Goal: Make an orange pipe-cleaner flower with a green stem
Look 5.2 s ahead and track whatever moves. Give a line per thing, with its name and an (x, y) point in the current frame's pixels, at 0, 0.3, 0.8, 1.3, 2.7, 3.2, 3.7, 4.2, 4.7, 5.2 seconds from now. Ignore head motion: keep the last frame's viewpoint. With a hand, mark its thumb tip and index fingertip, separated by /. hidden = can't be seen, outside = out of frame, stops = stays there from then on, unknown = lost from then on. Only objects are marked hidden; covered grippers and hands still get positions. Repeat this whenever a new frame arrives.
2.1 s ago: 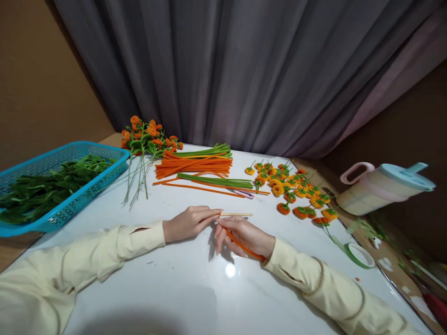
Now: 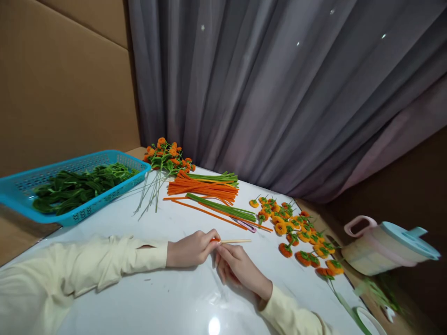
wooden stick: (225, 242) (214, 248) (226, 293) (227, 294) (239, 287) (234, 260) (231, 242) (212, 238) (227, 270) (230, 239)
orange pipe cleaner: (218, 243) (242, 286) (214, 275) (221, 283) (209, 267) (243, 284) (240, 281) (237, 281) (235, 271) (237, 264)
left hand: (217, 243)/(219, 246) (216, 243)/(214, 249) (223, 271)/(205, 271) (219, 285)/(211, 288) (209, 274)/(232, 279) (217, 254)/(224, 257) (222, 238)/(220, 240) (224, 243)/(212, 246) (217, 250)/(208, 250) (221, 233)/(224, 239)
right hand: (216, 243)/(217, 264) (214, 245)/(213, 265) (222, 280)/(235, 295) (222, 280)/(229, 294) (224, 272)/(229, 292) (228, 257)/(226, 279) (221, 251)/(222, 273) (219, 255)/(217, 274) (220, 255)/(228, 272) (223, 240)/(221, 253)

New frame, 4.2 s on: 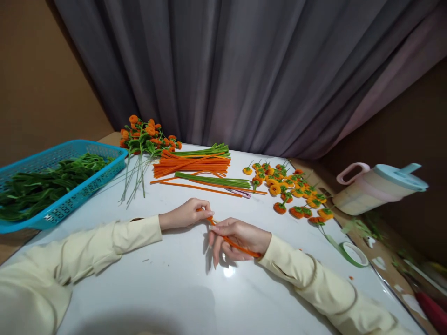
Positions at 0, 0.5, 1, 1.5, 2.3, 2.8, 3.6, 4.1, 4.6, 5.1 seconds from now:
wooden stick: (205, 211) (222, 237) (223, 209) (222, 208) (221, 208) (215, 220) (222, 205) (219, 198) (222, 208) (217, 217)
orange pipe cleaner: (234, 245) (231, 237) (233, 230) (232, 231) (233, 233) (238, 227) (235, 223) (235, 225) (234, 231) (236, 229)
left hand: (218, 214)/(207, 219) (210, 222)/(201, 223) (213, 205)/(217, 210) (215, 203)/(215, 209) (216, 206)/(217, 211) (211, 213)/(206, 215) (213, 209)/(210, 216) (214, 201)/(216, 205) (216, 206)/(213, 214) (204, 216)/(204, 220)
right hand: (213, 226)/(213, 243) (215, 226)/(224, 239) (217, 211)/(217, 223) (215, 212)/(213, 226) (212, 222)/(211, 230) (217, 218)/(222, 230) (219, 212)/(225, 221) (218, 207)/(220, 225) (214, 216)/(213, 233) (217, 218)/(217, 230)

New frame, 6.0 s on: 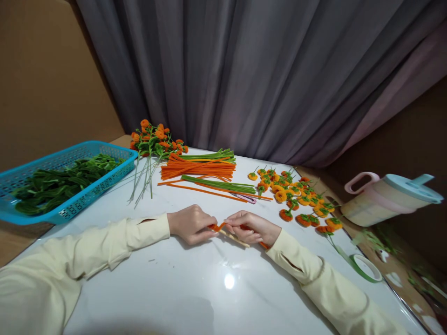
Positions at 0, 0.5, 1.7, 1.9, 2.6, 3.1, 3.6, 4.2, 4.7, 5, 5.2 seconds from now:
wooden stick: (225, 234) (228, 228) (226, 235) (229, 241) (227, 209) (223, 216) (231, 232) (229, 215) (229, 234) (230, 224) (230, 220)
orange pipe cleaner: (221, 226) (218, 225) (221, 232) (220, 237) (236, 235) (239, 237) (222, 228) (222, 215) (219, 228) (222, 221) (224, 217)
left hand: (214, 233)/(214, 230) (213, 227)/(217, 225) (214, 235)/(216, 233) (211, 235)/(217, 236) (212, 213)/(220, 209) (216, 216)/(218, 219) (220, 227)/(219, 228) (220, 212)/(219, 216) (220, 224)/(217, 227) (220, 222)/(216, 221) (223, 218)/(217, 219)
right hand: (227, 223)/(233, 232) (220, 226)/(227, 239) (223, 226)/(237, 238) (224, 229)/(238, 238) (221, 215)/(223, 229) (220, 224)/(222, 235) (225, 226)/(233, 237) (223, 224)/(226, 233) (223, 227)/(234, 237) (223, 218)/(229, 230) (221, 215)/(228, 229)

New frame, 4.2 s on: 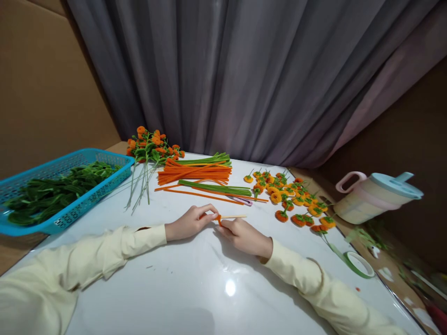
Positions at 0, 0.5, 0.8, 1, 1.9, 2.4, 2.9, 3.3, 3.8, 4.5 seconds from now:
wooden stick: (226, 218) (226, 237) (226, 226) (226, 223) (224, 214) (221, 220) (227, 226) (226, 217) (222, 225) (225, 216)
orange pipe cleaner: (219, 219) (216, 231) (219, 224) (221, 220) (227, 224) (221, 221) (219, 224) (221, 218) (218, 223) (216, 214)
left hand: (217, 215)/(216, 220) (217, 227)/(214, 230) (217, 225)/(213, 224) (219, 221)/(214, 222) (219, 212)/(218, 214) (218, 216)/(217, 220) (219, 220)/(217, 221) (219, 212)/(219, 216) (223, 218)/(218, 225) (215, 209)/(211, 214)
right hand: (220, 227)/(224, 236) (220, 230)/(232, 239) (220, 221)/(226, 233) (218, 219)/(225, 232) (222, 225)/(229, 238) (228, 227)/(230, 237) (222, 220)/(230, 232) (218, 224)/(221, 237) (229, 223)/(235, 233) (221, 216)/(227, 229)

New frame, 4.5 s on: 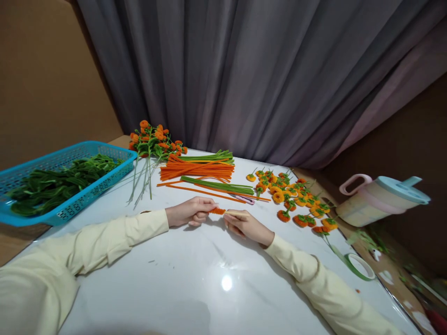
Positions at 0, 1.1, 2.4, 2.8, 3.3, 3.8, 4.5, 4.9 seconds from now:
wooden stick: (228, 214) (225, 223) (228, 213) (226, 216) (227, 216) (222, 214) (224, 213) (225, 210)
left hand: (219, 206)/(213, 211) (225, 213)/(219, 221) (221, 206)/(223, 213) (221, 207)/(221, 216) (220, 206)/(221, 216) (219, 206)/(220, 215) (219, 202)/(219, 211) (219, 199)/(221, 205)
right hand: (224, 213)/(229, 226) (230, 228)/(228, 230) (220, 219)/(220, 230) (220, 224)/(231, 234) (229, 239)/(225, 238) (226, 222)/(224, 222) (228, 218)/(226, 217) (232, 219)/(226, 220)

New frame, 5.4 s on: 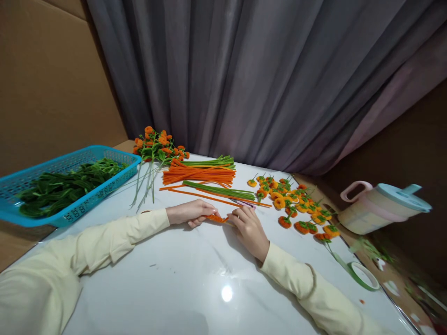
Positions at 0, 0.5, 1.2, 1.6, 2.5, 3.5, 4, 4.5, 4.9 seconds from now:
wooden stick: (226, 221) (229, 224) (226, 214) (225, 221) (237, 238) (240, 231) (237, 249) (241, 233) (241, 226)
orange pipe cleaner: (217, 219) (218, 219) (222, 212) (217, 217) (222, 232) (233, 231) (229, 247) (231, 232) (231, 226)
left hand: (222, 210)/(221, 219) (217, 209)/(221, 219) (219, 208)/(225, 210) (220, 210)/(222, 217) (220, 223)/(228, 234) (221, 238)/(233, 228) (224, 247)/(230, 246) (226, 232)/(228, 234) (224, 231)/(233, 220)
right hand: (232, 218)/(225, 219) (225, 222)/(225, 227) (223, 216)/(222, 223) (231, 227)/(227, 230) (234, 236)/(233, 245) (231, 234)/(232, 248) (237, 241)/(237, 249) (236, 232)/(236, 241) (235, 229)/(233, 239)

